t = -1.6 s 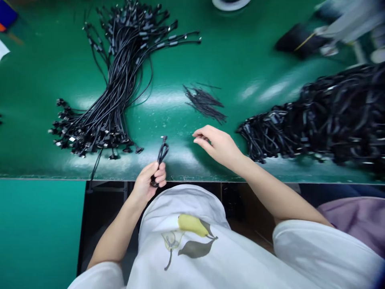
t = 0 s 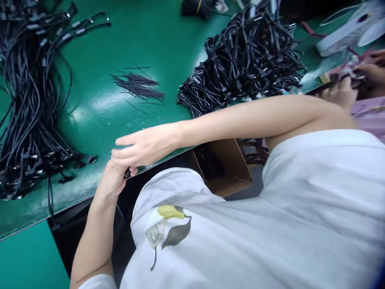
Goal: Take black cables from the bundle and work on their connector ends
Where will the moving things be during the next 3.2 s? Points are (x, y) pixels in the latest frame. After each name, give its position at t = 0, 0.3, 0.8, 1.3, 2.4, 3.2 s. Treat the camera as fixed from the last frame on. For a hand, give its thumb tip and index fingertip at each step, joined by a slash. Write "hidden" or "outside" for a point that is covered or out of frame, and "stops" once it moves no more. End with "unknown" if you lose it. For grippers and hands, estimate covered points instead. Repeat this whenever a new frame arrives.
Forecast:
black cable: (128, 173) (140, 154) (115, 153) (128, 140) hidden hidden
black twist tie: (119, 150) (122, 149) (126, 147) hidden hidden hidden
left hand: (136, 155)/(132, 161) (146, 152)/(140, 159) (125, 149)/(124, 147) (129, 164)/(140, 163) (101, 151)/(97, 139) (98, 160)/(96, 150)
right hand: (130, 165)/(123, 159) (139, 158)/(145, 149) (127, 146)/(136, 153) (130, 147)/(139, 153) (207, 79)/(217, 56) (192, 91)/(187, 68)

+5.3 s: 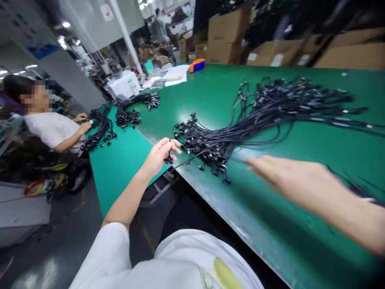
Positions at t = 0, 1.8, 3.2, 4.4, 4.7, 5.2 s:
black cable: (171, 144) (225, 187) (281, 233) (298, 230) (267, 204) (281, 212)
left hand: (173, 143)/(177, 146) (221, 193)/(223, 197) (288, 245)/(284, 238) (293, 242)/(272, 246) (281, 219)/(262, 222) (294, 220)/(282, 208)
right hand: (253, 177)/(246, 177) (228, 213)/(230, 211) (337, 207)/(306, 205) (340, 220)/(299, 223) outside/(384, 195) (345, 217)/(339, 211)

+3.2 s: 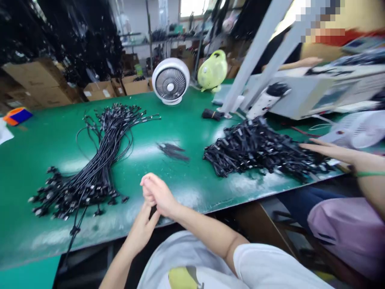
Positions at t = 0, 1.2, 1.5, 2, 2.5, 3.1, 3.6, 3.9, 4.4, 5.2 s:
black cable: (153, 209) (160, 194) (144, 196) (150, 193) (160, 195) (165, 197) (148, 194) (146, 195) (143, 205) (165, 187)
left hand: (163, 207)/(163, 204) (165, 202)/(165, 214) (152, 198)/(153, 208) (152, 194)/(153, 187) (161, 204)/(156, 211) (167, 209)/(159, 218) (153, 195)/(152, 194) (153, 204)/(153, 206) unknown
right hand: (145, 177)/(145, 184) (158, 176)/(156, 191) (169, 144)/(169, 146) (167, 167)/(165, 165) (153, 218)/(157, 211) (157, 214)/(163, 211) (151, 197)/(154, 199) (152, 203)/(155, 207) (154, 197)/(158, 203) (166, 195)/(163, 194)

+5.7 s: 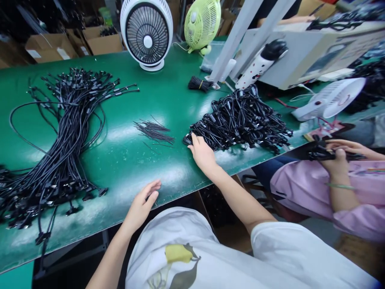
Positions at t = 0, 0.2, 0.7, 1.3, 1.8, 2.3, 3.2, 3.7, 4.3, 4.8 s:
black cable: (191, 140) (188, 145) (182, 148) hidden hidden hidden hidden hidden hidden hidden
black cable: hidden hidden (38, 159) (78, 146) (43, 146) (79, 212) (101, 192) (108, 205) (116, 201) (128, 208)
left hand: (157, 193)/(160, 183) (143, 195)/(147, 187) (30, 182)/(25, 173) (63, 158)/(78, 151) outside (19, 233)/(43, 213) (61, 230)/(77, 222) (101, 212)/(113, 204) (108, 205)/(121, 208) (133, 213)/(145, 214)
right hand: (190, 146)/(191, 138) (188, 150)/(189, 146) (184, 154)/(177, 148) (124, 152)/(117, 130) (103, 92)/(120, 99) (97, 191)/(104, 187) (150, 147)/(151, 143) (123, 226)/(135, 216) (109, 180)/(117, 188) (107, 181)/(114, 191)

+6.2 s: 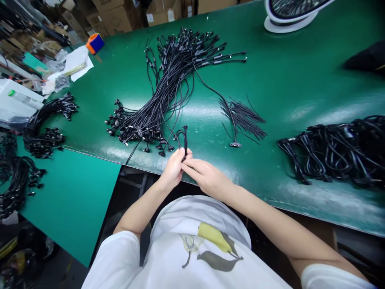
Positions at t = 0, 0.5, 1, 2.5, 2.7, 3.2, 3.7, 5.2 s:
black cable: (183, 148) (197, 173) (206, 167) (199, 170) (198, 170) (196, 145) (192, 153) (200, 147)
left hand: (186, 145)/(190, 153) (204, 168)/(201, 175) (202, 166)/(199, 175) (204, 170)/(199, 176) (205, 170)/(198, 177) (196, 154)/(198, 151) (194, 162)/(200, 166) (208, 152)/(211, 146)
right hand: (195, 172)/(179, 168) (201, 169)/(205, 166) (215, 163)/(215, 156) (203, 173)/(202, 173) (203, 174)/(204, 175) (200, 153)/(200, 158) (202, 158)/(202, 163) (206, 159)/(205, 153)

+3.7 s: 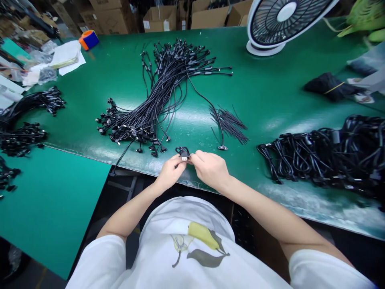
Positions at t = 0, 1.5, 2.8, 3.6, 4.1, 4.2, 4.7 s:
black cable: (183, 155) (191, 149) (273, 159) hidden hidden hidden hidden
black cable: hidden hidden hidden (114, 116) (164, 152) (171, 151) (157, 136)
left hand: (186, 163)/(191, 167) (198, 153)/(202, 148) (146, 130)/(143, 121) (46, 173)/(59, 171) (151, 163)/(159, 159) (156, 164)/(165, 167) (119, 143)/(127, 141)
right hand: (194, 159)/(193, 164) (197, 161)/(196, 155) (272, 157)/(285, 146) (175, 82)/(174, 86) (177, 145)/(181, 146) (187, 136)/(192, 135) (217, 140)/(209, 133)

